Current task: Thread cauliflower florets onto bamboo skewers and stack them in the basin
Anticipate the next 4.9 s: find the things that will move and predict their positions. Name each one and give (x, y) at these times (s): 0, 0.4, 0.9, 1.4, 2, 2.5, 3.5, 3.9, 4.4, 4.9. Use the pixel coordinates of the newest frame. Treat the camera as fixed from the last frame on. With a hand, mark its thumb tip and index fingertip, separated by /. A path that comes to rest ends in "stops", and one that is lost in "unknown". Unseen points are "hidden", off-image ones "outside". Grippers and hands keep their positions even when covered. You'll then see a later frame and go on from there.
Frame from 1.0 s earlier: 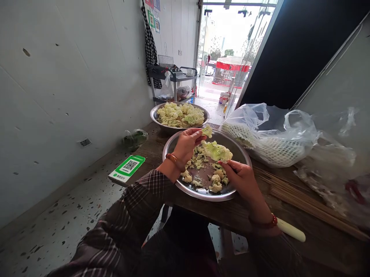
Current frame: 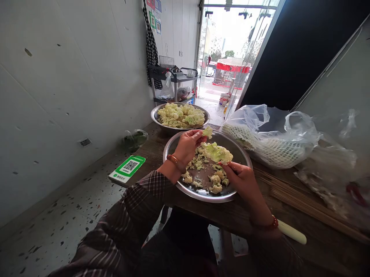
bamboo skewer with cauliflower: (219, 153) (219, 153) (220, 153) (220, 154) (218, 153) (223, 150) (220, 150) (225, 145) (234, 141) (234, 141)
small pale green cauliflower floret: (208, 133) (209, 132) (211, 134) (210, 134) (213, 135) (219, 137) (216, 137) (224, 134) (233, 129) (233, 129)
left hand: (202, 132)/(202, 132) (206, 131)/(203, 133) (209, 134)/(205, 136) (209, 134)/(206, 136) (213, 135)/(209, 138) (212, 130)/(212, 136) (219, 136)/(217, 141) (216, 130)/(217, 137) (216, 176)/(223, 179) (216, 156)/(216, 153)
right hand: (221, 166)/(228, 178) (222, 166)/(230, 178) (223, 166)/(229, 178) (223, 166)/(233, 180) (222, 164)/(234, 178) (225, 162)/(221, 167) (224, 164)/(218, 164) (230, 161)/(224, 161) (235, 159)/(229, 158) (236, 159)/(229, 158)

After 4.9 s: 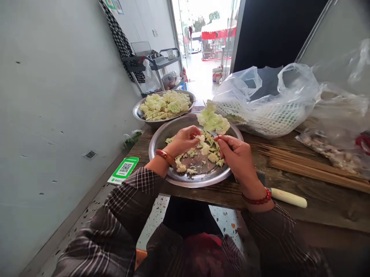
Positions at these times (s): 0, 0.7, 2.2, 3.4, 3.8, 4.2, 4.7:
bamboo skewer with cauliflower: (214, 122) (212, 122) (202, 133) (203, 132) (200, 134) (200, 136) (199, 130)
small pale green cauliflower floret: (210, 109) (208, 110) (194, 122) hidden hidden hidden hidden
small white cauliflower floret: (201, 139) (187, 125) (180, 117) (190, 121) stops
left hand: (202, 141)/(201, 138) (191, 124)/(190, 118) (184, 121)/(179, 115) (187, 119)/(187, 116) (187, 120)/(188, 123) (188, 122)/(187, 128) (178, 112)/(189, 118)
right hand: (218, 140)/(213, 141) (216, 142)/(212, 142) (209, 149)/(206, 149) (212, 147)/(209, 150) (209, 148)/(207, 152) (209, 150)/(207, 153) (209, 146)/(209, 151)

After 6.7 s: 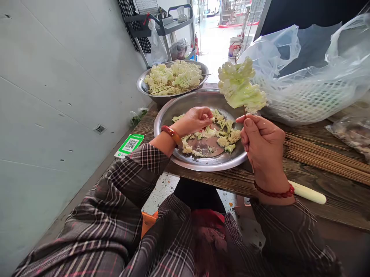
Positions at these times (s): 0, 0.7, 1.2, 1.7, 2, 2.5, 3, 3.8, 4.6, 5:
bamboo skewer with cauliflower: (241, 88) (242, 88) (241, 89) (239, 90) (239, 90) (239, 91) (237, 93) stops
small cauliflower piece: hidden hidden hidden (207, 116) (210, 127) hidden hidden hidden hidden hidden
left hand: (212, 123)/(212, 122) (200, 129)/(205, 129) (197, 131)/(200, 132) (211, 113)/(209, 110) (210, 117)/(211, 118) (190, 128)/(193, 129) (194, 126)/(197, 128) (203, 117)/(204, 116) (196, 112)/(199, 113) (185, 121)/(188, 119)

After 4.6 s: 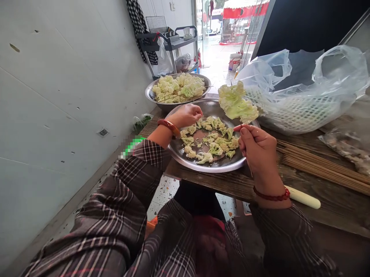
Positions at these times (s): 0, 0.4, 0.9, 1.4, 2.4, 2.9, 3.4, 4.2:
pale green cauliflower piece: hidden hidden (201, 128) (200, 140) hidden hidden hidden hidden
left hand: (200, 119)/(202, 120) (189, 127)/(191, 125) (198, 125)/(200, 126) (186, 133)/(188, 131) (198, 130)/(209, 127) (220, 131)/(226, 130) (217, 128)/(220, 129) (214, 97)/(215, 93)

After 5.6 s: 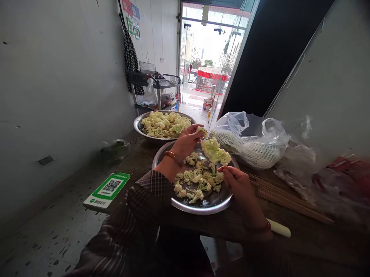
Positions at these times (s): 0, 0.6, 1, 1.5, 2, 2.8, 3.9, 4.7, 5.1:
small stemmed cauliflower floret: (202, 131) (203, 129) (206, 131) (210, 134) (210, 132) (207, 133) (206, 137) (211, 135) (214, 134)
left hand: (205, 132)/(203, 127) (206, 133)/(203, 125) (208, 135)/(204, 131) (209, 136)/(207, 136) (209, 134)/(207, 137) (208, 136)/(205, 137) (206, 142)/(203, 142) (212, 137)/(208, 139) (215, 138)/(211, 140)

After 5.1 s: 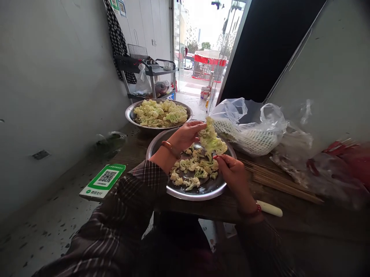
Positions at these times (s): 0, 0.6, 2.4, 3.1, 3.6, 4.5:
bamboo skewer with cauliflower: (212, 141) (224, 133) (218, 135) (218, 137) (218, 139) (221, 139)
small stemmed cauliflower floret: (209, 122) (224, 116) (220, 114) stops
left hand: (209, 126)/(205, 129) (227, 138)/(223, 134) (219, 136)/(214, 134) (220, 139)/(213, 138) (216, 133)/(209, 130) (223, 139)/(215, 135)
right hand: (217, 158)/(212, 161) (224, 152)/(219, 156) (224, 158)/(214, 158) (223, 159)/(216, 165) (224, 160)/(218, 168) (223, 159)/(216, 166)

